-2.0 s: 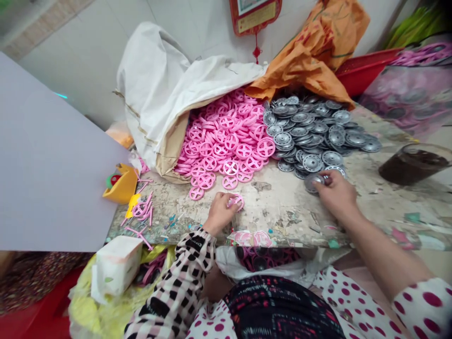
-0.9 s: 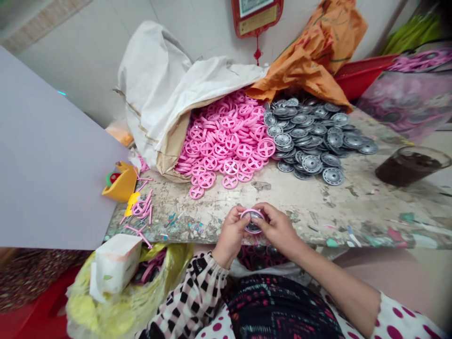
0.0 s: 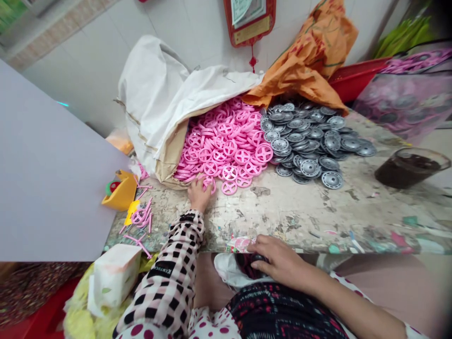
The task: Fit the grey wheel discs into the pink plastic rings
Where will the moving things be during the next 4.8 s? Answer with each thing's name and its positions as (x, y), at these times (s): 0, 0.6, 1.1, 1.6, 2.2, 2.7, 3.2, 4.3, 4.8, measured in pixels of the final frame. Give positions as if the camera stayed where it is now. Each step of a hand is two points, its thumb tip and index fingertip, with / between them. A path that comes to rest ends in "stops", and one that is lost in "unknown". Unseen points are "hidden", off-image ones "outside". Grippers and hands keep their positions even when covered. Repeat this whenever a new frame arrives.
pink plastic ring: hidden (230, 200) (246, 216) (253, 216) (255, 216) (255, 215) (257, 221) hidden hidden
grey wheel disc: hidden hidden hidden (278, 184) (276, 185) (276, 193) (258, 229) hidden hidden
pink plastic ring: (230, 186) (230, 186) (230, 186) (230, 186) (230, 186) (230, 186) (230, 186) (247, 200) (253, 219)
grey wheel disc: hidden (308, 168) (298, 173) (284, 177) hidden hidden (281, 191) hidden (257, 220)
left hand: (211, 184)/(205, 178) (231, 201)/(232, 194) (249, 214)/(245, 212) (248, 211)/(251, 211) (246, 215)/(251, 213) (247, 216)/(248, 214) (256, 224)/(252, 221) (247, 207)/(247, 209) (255, 218)/(250, 215)
right hand: (254, 264)/(248, 256) (300, 179)/(303, 171) (300, 176)/(304, 168) (291, 182)/(291, 177) (275, 186)/(276, 182) (277, 191)/(280, 187) (260, 224)/(257, 218) (282, 193)/(276, 187) (260, 213)/(255, 207)

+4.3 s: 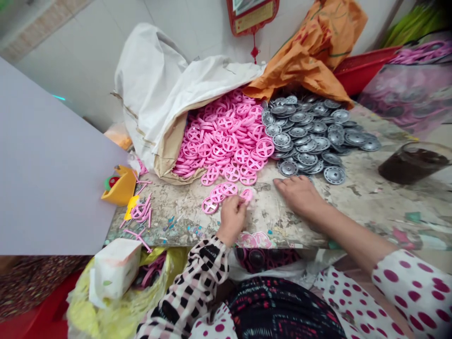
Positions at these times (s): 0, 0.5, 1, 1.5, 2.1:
pink plastic ring: (246, 196) (252, 215) (257, 228) hidden hidden
grey wheel disc: hidden (257, 216) (259, 232) hidden hidden
pink plastic ring: (229, 189) (229, 189) (229, 189) (230, 188) (253, 216)
left hand: (247, 203)/(247, 204) (255, 214)/(250, 211) (257, 226)/(250, 223) (227, 195)/(230, 193) (255, 225)/(249, 209)
right hand: (282, 188)/(277, 183) (260, 208)/(255, 202) (259, 224)/(255, 224) (283, 205)/(279, 202) (299, 187)/(301, 181)

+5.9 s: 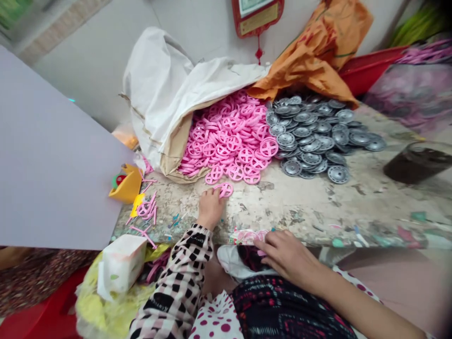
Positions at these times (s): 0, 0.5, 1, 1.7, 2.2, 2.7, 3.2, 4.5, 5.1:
pink plastic ring: (225, 190) (240, 202) (267, 214) (265, 215) hidden hidden hidden hidden hidden
grey wheel disc: (338, 174) (338, 172) (271, 206) (267, 224) hidden hidden hidden hidden hidden
pink plastic ring: (228, 187) (228, 187) (228, 187) (228, 187) (228, 187) (234, 190) (250, 198) (269, 246) hidden
pink plastic ring: (214, 203) (214, 203) (214, 203) (214, 203) (214, 203) (214, 203) (214, 203) (214, 203) (226, 209)
grey wheel disc: hidden (293, 166) (293, 166) (293, 166) (293, 166) (293, 166) (285, 164) (279, 168) (277, 167)
left hand: (224, 197)/(222, 188) (241, 197)/(242, 199) (260, 206)/(265, 207) (267, 218)/(267, 218) (230, 195)/(230, 189) (235, 197)/(235, 197) (242, 197)/(241, 200) (237, 213)/(234, 209) (226, 213)/(226, 207)
right hand: (266, 257)/(256, 245) (335, 175)/(350, 168) (276, 206)/(273, 200) (268, 219)/(263, 214) (272, 229)/(266, 224) (294, 170)/(297, 163) (289, 171)/(287, 170) (270, 243)/(263, 240) (274, 178)/(272, 171)

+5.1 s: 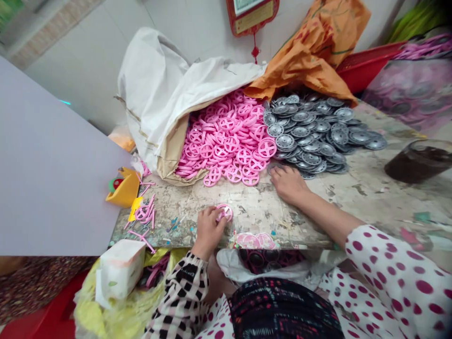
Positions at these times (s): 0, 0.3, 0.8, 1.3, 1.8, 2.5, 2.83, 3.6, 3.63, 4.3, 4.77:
pink plastic ring: (224, 213) (227, 215) (248, 216) (258, 218) (256, 241) (258, 254) hidden hidden hidden hidden hidden
grey wheel disc: (274, 169) (279, 185) (266, 203) (259, 226) (258, 249) hidden hidden hidden hidden hidden hidden
left hand: (224, 216)/(224, 210) (230, 221)/(224, 208) (242, 212)/(241, 211) (258, 218)/(251, 216) (261, 238)/(254, 236) (239, 218)/(240, 215) (240, 185)/(240, 177) (277, 163)/(271, 142) (276, 163)/(271, 142) (259, 193)/(262, 181) (264, 213)/(270, 204)
right hand: (272, 180)/(270, 172) (278, 189)/(276, 183) (269, 195)/(275, 196) (260, 217)/(260, 214) (257, 237)/(259, 237) (264, 255)/(261, 256) (273, 217)/(270, 209) (293, 169)/(299, 151) (292, 170)/(298, 152) (286, 190)/(279, 181) (287, 181)/(284, 175)

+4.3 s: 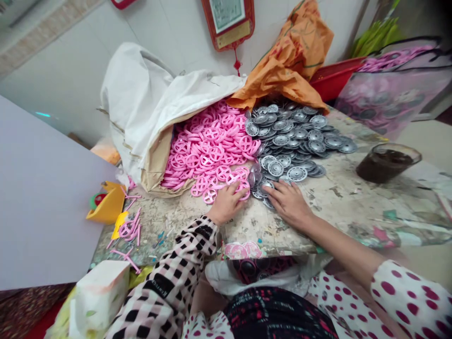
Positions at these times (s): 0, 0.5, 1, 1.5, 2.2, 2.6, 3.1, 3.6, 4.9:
pink plastic ring: hidden hidden hidden (248, 221) (248, 261) hidden hidden hidden hidden
grey wheel disc: hidden (268, 188) (261, 212) (249, 227) (250, 266) hidden hidden hidden hidden
pink plastic ring: hidden (249, 201) (248, 204) (248, 204) (248, 204) (247, 203) (239, 233) (244, 232) hidden
left hand: (245, 201)/(248, 189) (250, 221)/(256, 211) (244, 229)/(240, 219) (252, 230)/(240, 224) (240, 239)/(236, 227) (237, 234)/(235, 229) (240, 232)/(238, 223) (239, 228)/(239, 227) (235, 216)/(238, 222)
right hand: (270, 197)/(264, 188) (271, 188)/(267, 182) (264, 210)/(262, 201) (253, 224)/(251, 213) (251, 258)/(245, 256) (248, 219)/(247, 215) (249, 230)/(248, 232) (275, 208)/(271, 203) (257, 241)/(250, 233)

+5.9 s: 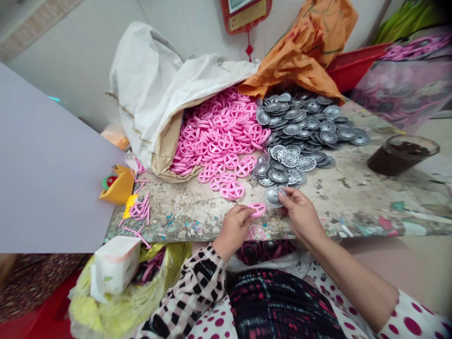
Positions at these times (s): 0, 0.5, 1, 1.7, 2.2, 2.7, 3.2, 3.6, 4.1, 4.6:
grey wheel disc: (274, 197) (251, 209) (253, 220) hidden hidden hidden hidden hidden hidden hidden
pink plastic ring: (236, 191) (236, 191) (236, 191) (236, 191) (246, 209) (248, 213) (253, 211) (252, 206) (256, 210) (259, 246)
grey wheel disc: hidden hidden hidden hidden hidden (273, 184) (281, 180) (261, 203) (258, 219) hidden
left hand: (256, 217)/(258, 211) (255, 221)/(246, 207) (254, 226)/(251, 217) (234, 203)/(237, 197) (244, 215)/(244, 215) (247, 217)/(242, 205) (250, 209)/(248, 208) (251, 205)/(250, 204) (257, 210)/(253, 211) unknown
right hand: (277, 192)/(278, 189) (254, 204)/(251, 200) (257, 216)/(251, 213) (260, 234)/(254, 228) (277, 186)/(276, 178) (272, 186)/(274, 176) (283, 178)/(286, 171) (266, 198)/(264, 194) (259, 212)/(256, 207) (258, 234)/(252, 226)

